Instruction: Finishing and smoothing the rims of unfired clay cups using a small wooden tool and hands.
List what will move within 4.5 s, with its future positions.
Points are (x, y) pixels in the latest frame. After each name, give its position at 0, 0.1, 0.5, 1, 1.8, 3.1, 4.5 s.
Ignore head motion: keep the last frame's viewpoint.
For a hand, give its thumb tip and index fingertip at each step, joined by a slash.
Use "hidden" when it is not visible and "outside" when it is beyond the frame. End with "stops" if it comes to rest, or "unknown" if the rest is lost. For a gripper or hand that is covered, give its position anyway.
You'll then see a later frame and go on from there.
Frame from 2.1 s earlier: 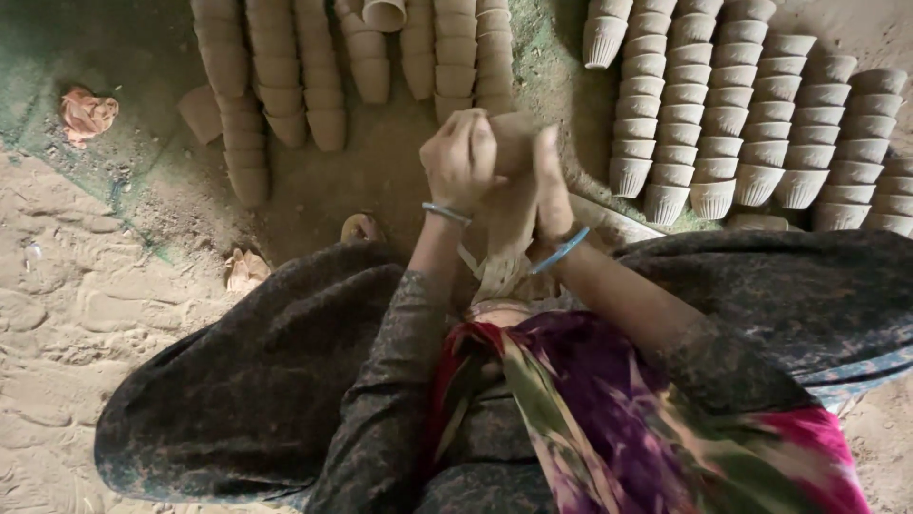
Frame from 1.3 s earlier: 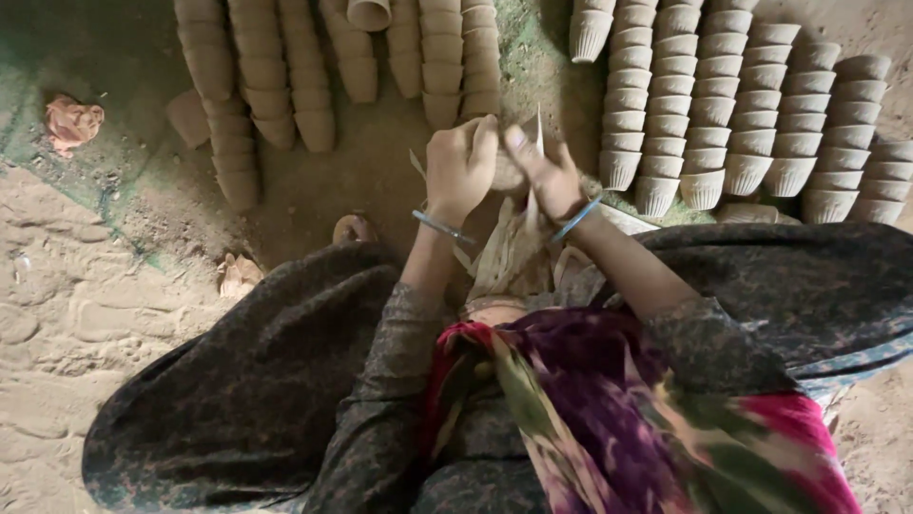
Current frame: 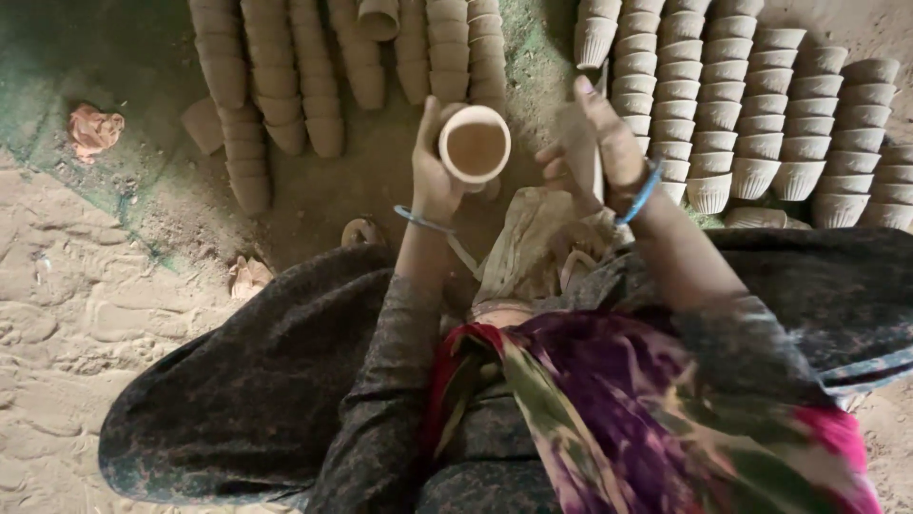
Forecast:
flat pale scraping tool: (593, 150) (615, 136) (688, 117) (822, 89) (844, 128) (901, 90) (878, 160)
unfired clay cup: (474, 144) (476, 129) (493, 172) hidden hidden hidden hidden
short stack of clay cups: (486, 190) (486, 190) (491, 186) (494, 182) (503, 185) (597, 62) (606, 86)
left hand: (433, 107)/(467, 108) (454, 103)/(469, 98) (492, 172)/(486, 149) (495, 200)/(485, 162) (506, 219)/(483, 161) (601, 109)/(566, 43) (527, 55)/outside
right hand: (592, 85)/(555, 121) (603, 85)/(575, 112) (639, 163)/(708, 49) (747, 131)/(851, 5) (766, 165)/(858, 38) (774, 141)/outside (760, 206)/(874, 36)

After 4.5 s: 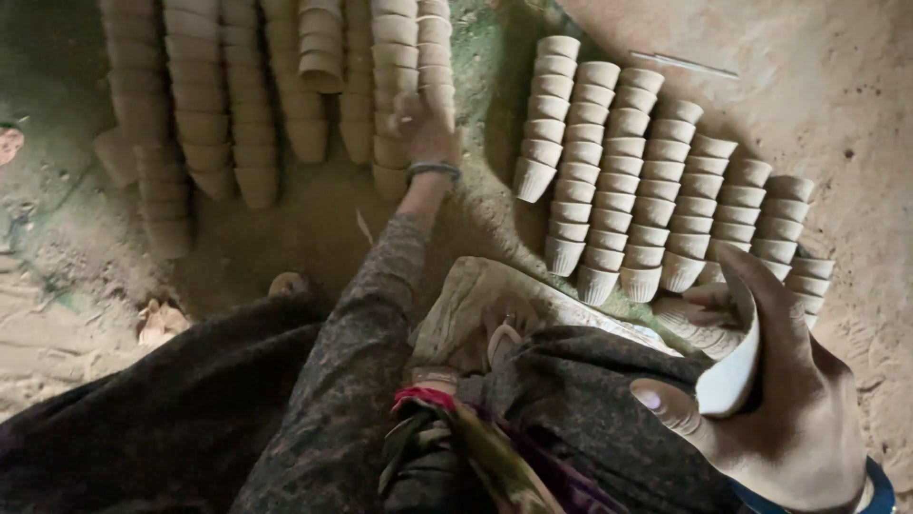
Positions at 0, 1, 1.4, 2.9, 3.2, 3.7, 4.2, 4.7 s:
flat pale scraping tool: (732, 364) (682, 367) (686, 355) (635, 293) (637, 292) (538, 249) (475, 216) (476, 295)
short stack of clay cups: (394, 136) (410, 136) (395, 186) (361, 231) stops
unfired clay cup: hidden hidden hidden (275, 243) (233, 226) (389, 193) (470, 241) (458, 240)
left hand: (467, 125)/(434, 70) (419, 122)/(389, 58) (409, 167)/(379, 125) (301, 240)/(259, 245) (260, 221)/(218, 209) (345, 177)/(390, 164) (478, 235)/(488, 235) (437, 218)/(441, 214)
right hand: (637, 379)/(736, 246) (605, 387)/(694, 256) (613, 374)/(689, 260) (584, 331)/(639, 235) (586, 324)/(646, 231) (498, 289)/(552, 179) (459, 255)/(485, 176) (498, 241)/(448, 231)

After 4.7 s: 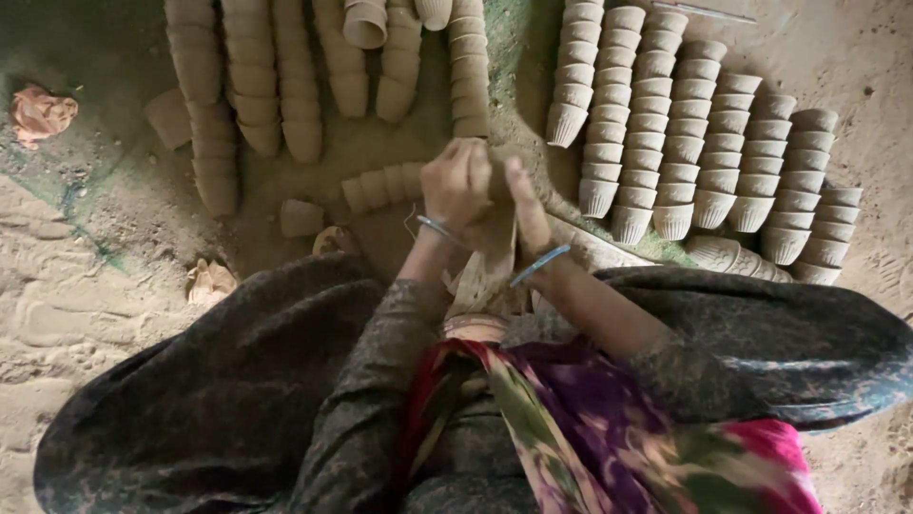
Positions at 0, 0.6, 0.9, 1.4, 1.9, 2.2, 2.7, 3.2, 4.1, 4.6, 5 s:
flat pale scraping tool: (515, 221) (509, 196) (530, 192) (519, 189) (512, 196) (531, 202) (523, 190) (501, 194) (571, 174) (573, 166) (573, 159)
unfired clay cup: (495, 171) (497, 174) (513, 177) (512, 169) (501, 182) (509, 183) (510, 175) (514, 168) (506, 175) (468, 204) (463, 209)
unfired clay cup: (301, 218) (301, 218) (301, 218) (301, 218) (301, 218) (301, 218) (301, 218) (301, 218) (301, 218) (301, 218) (317, 205)
left hand: (476, 147)/(477, 147) (492, 165)/(503, 170) (489, 153)/(486, 168) (497, 172)/(495, 165) (490, 170)/(497, 159) (492, 152)/(491, 162) (498, 167)/(495, 170) (509, 182)/(517, 159) (500, 177)/(487, 157) (464, 200)/(463, 193) (326, 198)/(293, 206)
right hand: (540, 160)/(485, 164) (486, 225)/(524, 133) (502, 177)/(503, 156) (483, 222)/(531, 137) (487, 222)/(526, 138) (510, 182)/(506, 165) (485, 215)/(521, 149) (476, 220)/(522, 129) (577, 111)/(567, 123) (568, 113)/(566, 118) (558, 119)/(556, 126)

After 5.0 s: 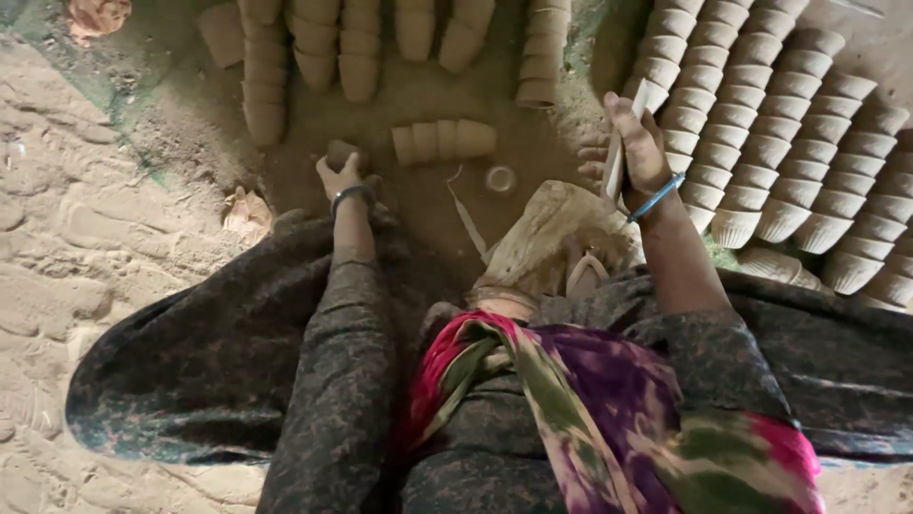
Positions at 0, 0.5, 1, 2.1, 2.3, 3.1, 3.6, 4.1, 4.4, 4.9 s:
flat pale scraping tool: (622, 143) (613, 154) (504, 166) (591, 127) (540, 150) (571, 168) (545, 146) (560, 147) (581, 169) (558, 153)
unfired clay cup: (344, 157) (372, 106) (499, 153) (478, 100) (516, 123) (558, 155) (503, 124) (553, 136) (565, 172) (549, 140)
left hand: (353, 151)/(319, 155) (340, 95)/(361, 86) (477, 132)/(512, 93) (435, 75)/(456, 72) (490, 92)/(512, 89) (524, 113)/(545, 122) (471, 95)/(480, 114) (533, 120)/(533, 138) (546, 123)/(544, 129) (549, 145)/(542, 126)
right hand: (614, 96)/(609, 104) (660, 96)/(606, 93) (471, 216)/(503, 105) (543, 163)/(627, 72) (497, 181)/(575, 75) (610, 100)/(528, 109) (511, 179)/(583, 79) (524, 161)/(564, 100) (568, 123)/(524, 137) (521, 174)/(574, 102)

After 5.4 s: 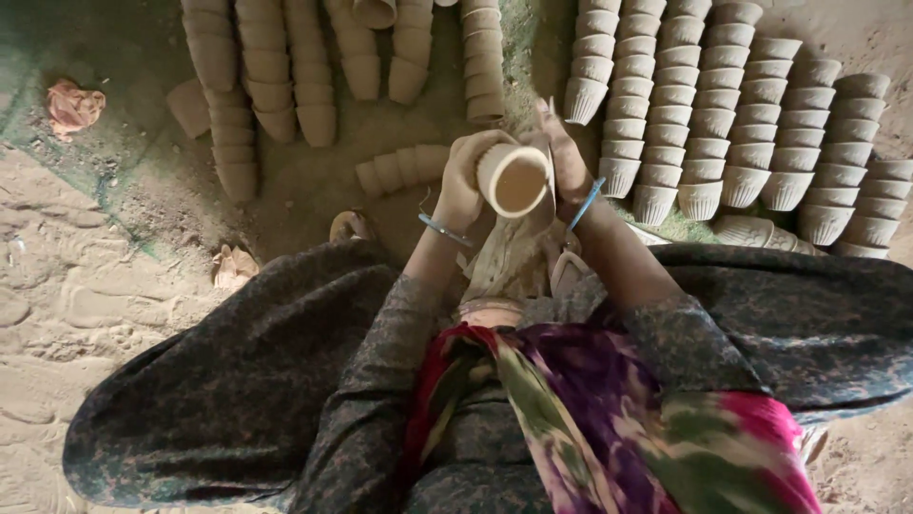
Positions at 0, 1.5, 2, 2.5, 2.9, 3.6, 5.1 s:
flat pale scraping tool: (548, 160) (556, 150) (558, 147) (516, 144) (534, 122) (498, 164) (539, 177)
unfired clay cup: (514, 178) (466, 195) (466, 195) (466, 195) hidden hidden hidden
unfired clay cup: hidden (345, 171) (393, 110) (468, 140) (516, 165) (457, 127) (509, 163)
left hand: (503, 153)/(508, 144) (341, 170)/(338, 172) (357, 115)/(391, 98) (438, 120)/(453, 111) (503, 150)/(519, 156) (421, 110)/(439, 117) (490, 122)/(493, 126)
right hand: (545, 115)/(524, 129) (547, 108)/(544, 108) (543, 111)/(548, 91) (487, 168)/(552, 64) (507, 115)/(513, 92) (468, 201)/(523, 93) (520, 121)/(484, 135)

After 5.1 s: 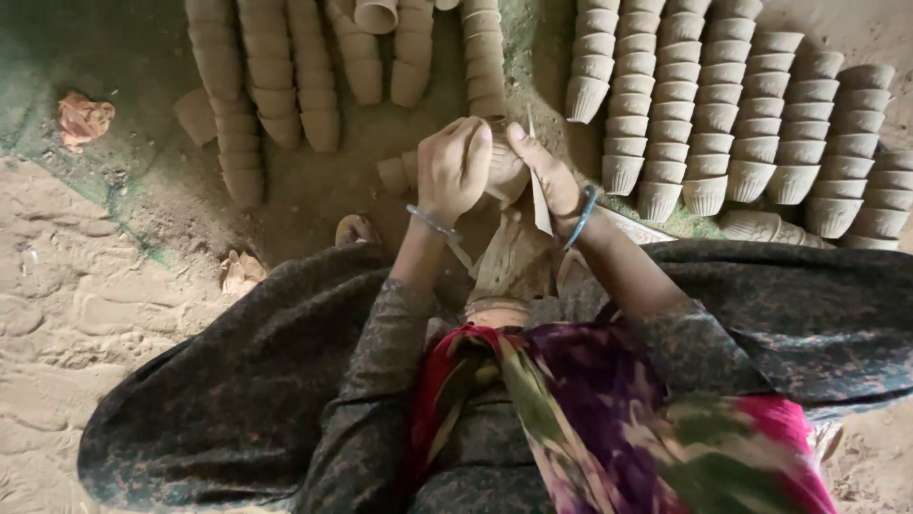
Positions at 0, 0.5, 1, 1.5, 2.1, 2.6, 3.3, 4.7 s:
flat pale scraping tool: (538, 178) (537, 171) (543, 170) (565, 140) (563, 150) (561, 151) (511, 128) (530, 155)
unfired clay cup: (504, 167) (506, 168) (478, 154) (468, 173) (472, 190) (472, 190) hidden hidden
unfired clay cup: hidden hidden hidden hidden (403, 172) (375, 133) (499, 165) (507, 141)
left hand: (487, 126)/(490, 129) (494, 135)/(500, 153) (458, 126)/(464, 106) (479, 179)/(473, 162) (400, 171)/(387, 173) (345, 135)/(356, 131) (505, 144)/(519, 147) (489, 119)/(493, 134)
right hand: (517, 124)/(483, 138) (515, 130)/(501, 151) (538, 115)/(513, 132) (562, 95)/(551, 109) (550, 117)/(548, 120) (578, 101)/(552, 100) (479, 149)/(500, 94) (492, 171)/(511, 122)

